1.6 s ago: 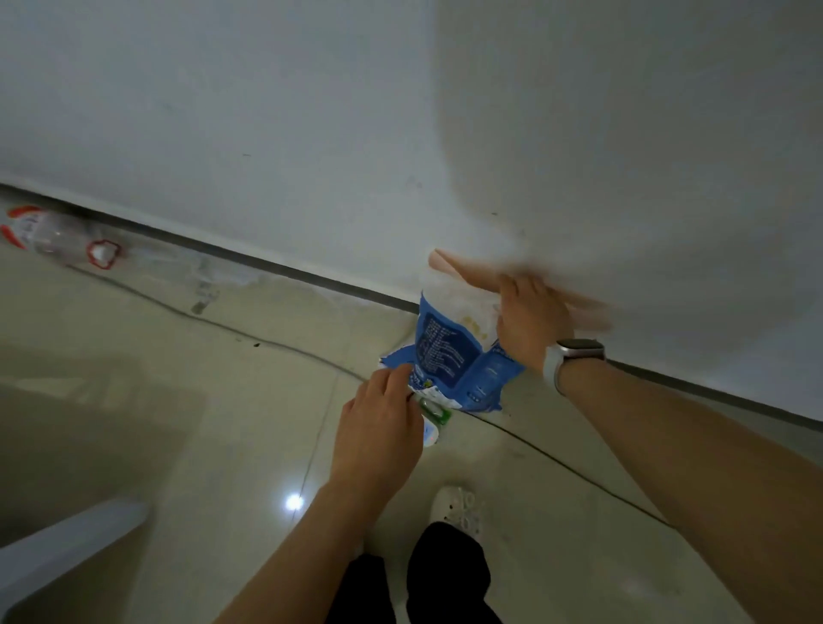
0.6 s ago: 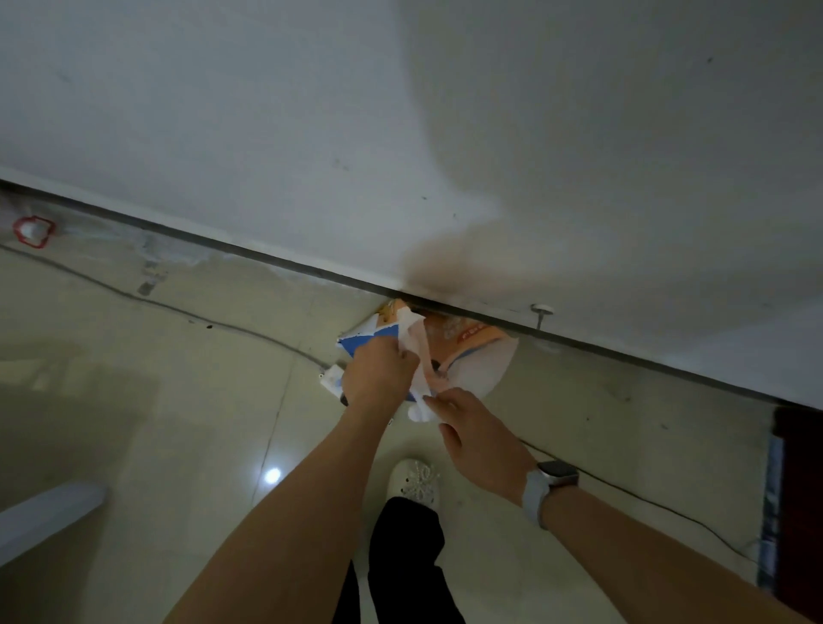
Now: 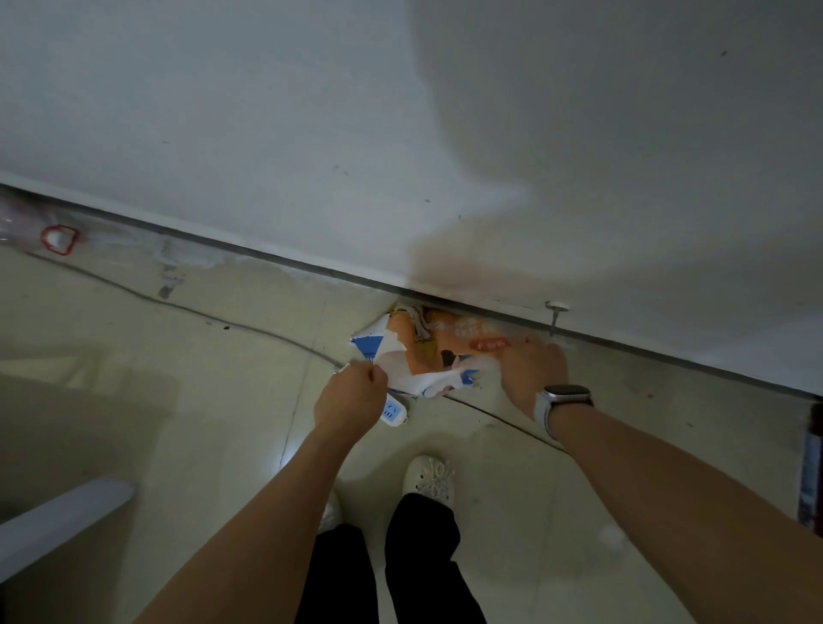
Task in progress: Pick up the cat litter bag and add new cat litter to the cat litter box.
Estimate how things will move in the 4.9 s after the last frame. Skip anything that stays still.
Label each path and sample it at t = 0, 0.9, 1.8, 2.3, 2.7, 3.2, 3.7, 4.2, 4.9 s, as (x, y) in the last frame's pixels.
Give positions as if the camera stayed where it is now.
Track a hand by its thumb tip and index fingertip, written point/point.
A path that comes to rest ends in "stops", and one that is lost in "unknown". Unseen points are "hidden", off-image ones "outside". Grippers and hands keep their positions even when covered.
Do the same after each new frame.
orange and blue cat litter bag: (424, 352) outside hidden hidden hidden outside outside outside outside
left hand: (369, 367)/(375, 391) (423, 585)/outside unknown
right hand: (504, 359)/(483, 337) outside unknown

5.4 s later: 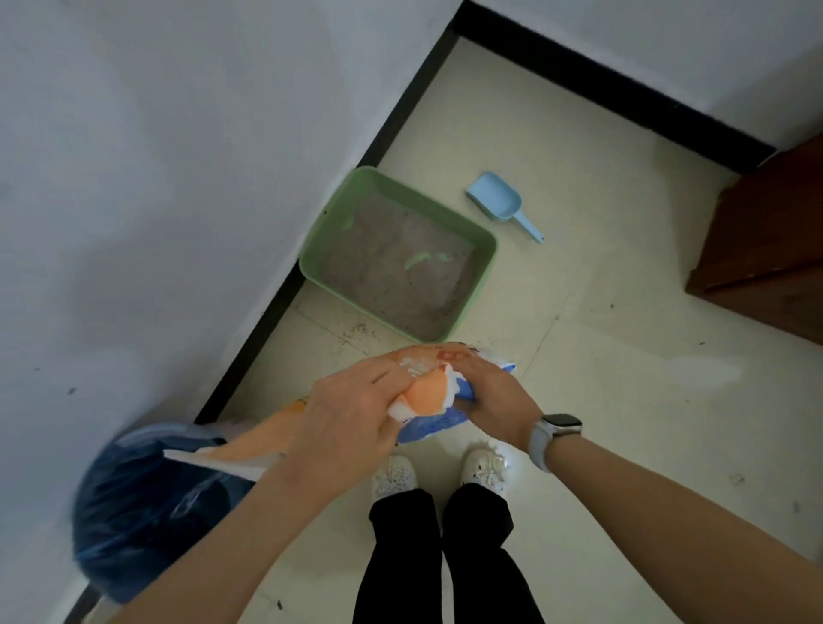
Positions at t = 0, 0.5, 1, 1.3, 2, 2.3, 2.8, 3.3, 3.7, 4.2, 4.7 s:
orange and blue cat litter bag: (405, 396) (402, 336) (375, 290) (346, 262) (406, 316) (423, 325) (409, 272) (467, 293) (468, 291) (470, 269) (478, 253)
left hand: (395, 396)/(406, 393) (392, 257)/(375, 295) (412, 322)/(428, 287) (400, 278)/(400, 273) (437, 324)/(433, 337) (449, 292)/(438, 336) (433, 272)/(438, 272) (417, 248)/(415, 252) (402, 258)/(422, 246) (412, 237)/(427, 233) (414, 228)/(419, 226)
right hand: (434, 389)/(428, 349) (465, 354)/(450, 312) (477, 323)/(468, 329) (427, 285)/(437, 306) (543, 365)/(535, 313) (549, 344)/(542, 288) (512, 383)/(525, 383) (526, 348)/(528, 362) (522, 352)/(529, 365) (519, 314)/(529, 334) (541, 286)/(560, 299)

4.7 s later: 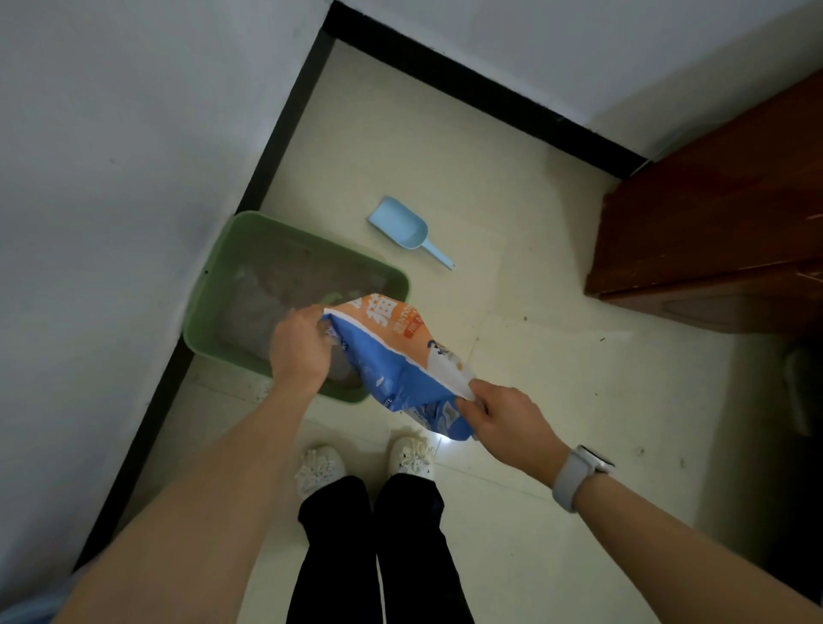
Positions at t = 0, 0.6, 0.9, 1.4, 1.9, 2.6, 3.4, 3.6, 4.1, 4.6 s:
orange and blue cat litter bag: (390, 354) (401, 359) (403, 363) (416, 353) (429, 377) (442, 390) (433, 378) (435, 379) (437, 396) (463, 400)
left hand: (315, 323)/(321, 315) (322, 332)/(320, 327) (324, 343)/(322, 339) (351, 331)/(353, 325) (367, 346)/(369, 346) (403, 386)/(416, 375) (424, 374)/(422, 371) (430, 385)/(430, 378) (378, 427)/(385, 381) (420, 411)/(418, 408)
right hand: (459, 393)/(480, 412) (466, 394)/(491, 413) (472, 391)/(501, 408) (480, 396)/(507, 413) (515, 417)/(529, 433) (533, 440)/(531, 440) (433, 395)/(433, 364) (440, 389)/(434, 375) (472, 461)/(477, 450) (519, 421)/(517, 431)

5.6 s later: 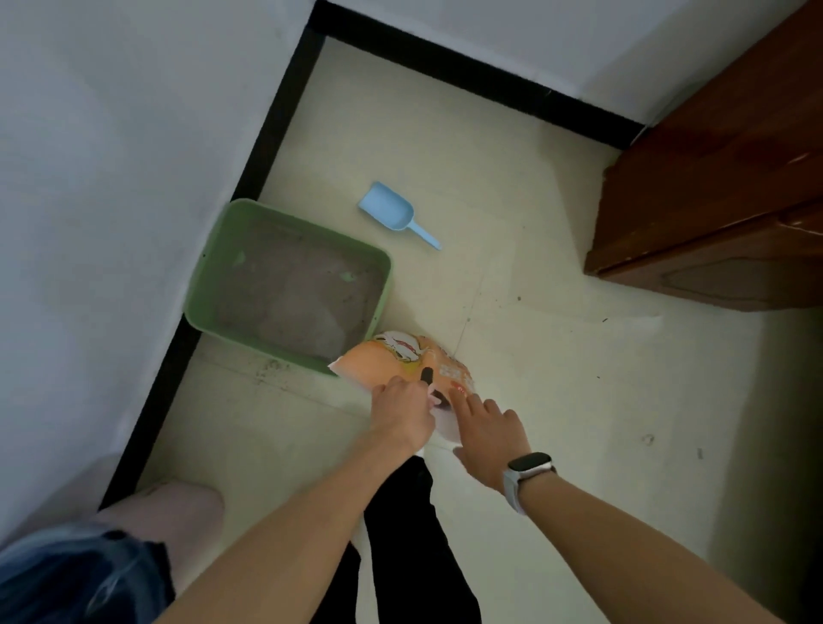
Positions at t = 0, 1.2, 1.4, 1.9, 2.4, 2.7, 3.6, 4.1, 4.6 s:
orange and blue cat litter bag: (409, 371) outside hidden hidden outside outside outside outside outside

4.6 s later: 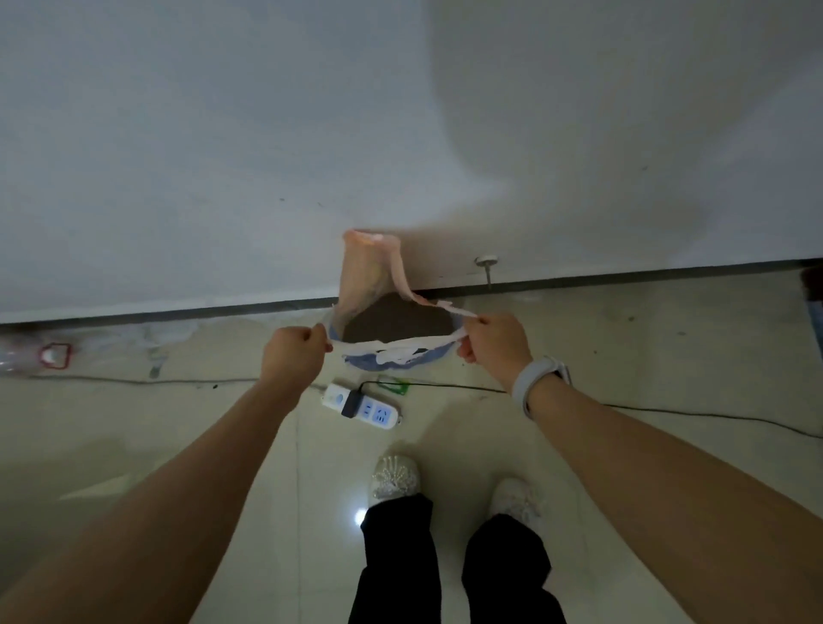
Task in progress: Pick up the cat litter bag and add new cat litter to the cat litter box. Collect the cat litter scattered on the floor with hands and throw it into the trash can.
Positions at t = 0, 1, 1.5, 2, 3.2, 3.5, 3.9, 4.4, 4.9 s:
left hand: (316, 326)/(331, 349) (401, 320)/(404, 281) unknown
right hand: (465, 318)/(455, 339) (529, 361)/(527, 334) unknown

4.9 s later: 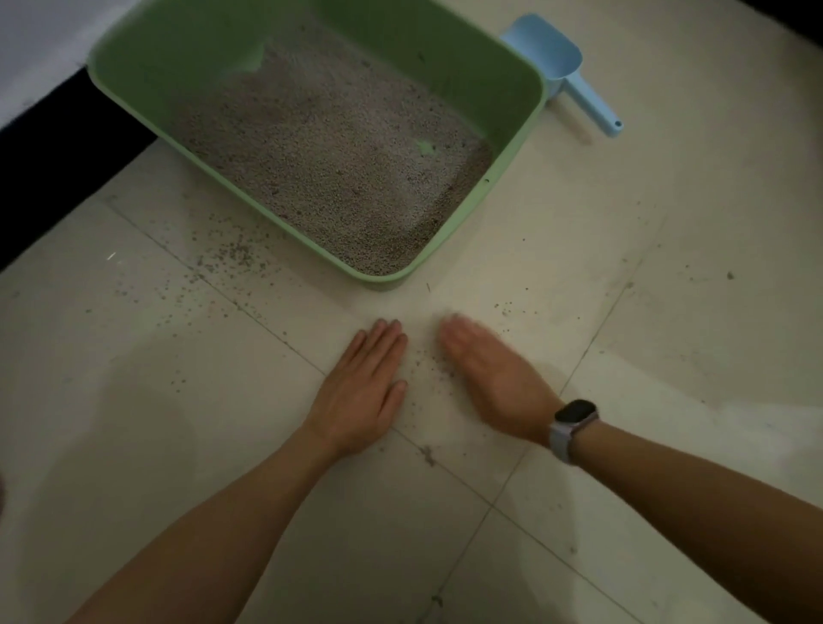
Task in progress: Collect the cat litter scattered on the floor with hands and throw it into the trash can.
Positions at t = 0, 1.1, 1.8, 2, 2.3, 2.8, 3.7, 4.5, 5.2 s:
loose gray cat litter granules: (431, 367) (446, 403) (439, 426) (439, 426) (448, 416) (470, 439) (458, 454) (466, 453) (452, 498)
left hand: (402, 378)/(396, 338) (421, 421)/(423, 378) (379, 413)/(376, 385) (380, 413)/(375, 387) (403, 398)/(398, 357) (403, 428)/(424, 399) (398, 444)/(423, 415) (376, 444)/(398, 433) (378, 389)/(382, 377)
right hand: (465, 365)/(440, 322) (482, 446)/(447, 388) (457, 443)/(435, 403) (458, 437)/(446, 423) (482, 453)/(463, 441) (494, 436)/(473, 416) (498, 477)/(456, 450) (514, 494)/(498, 474) (461, 423)/(456, 416)

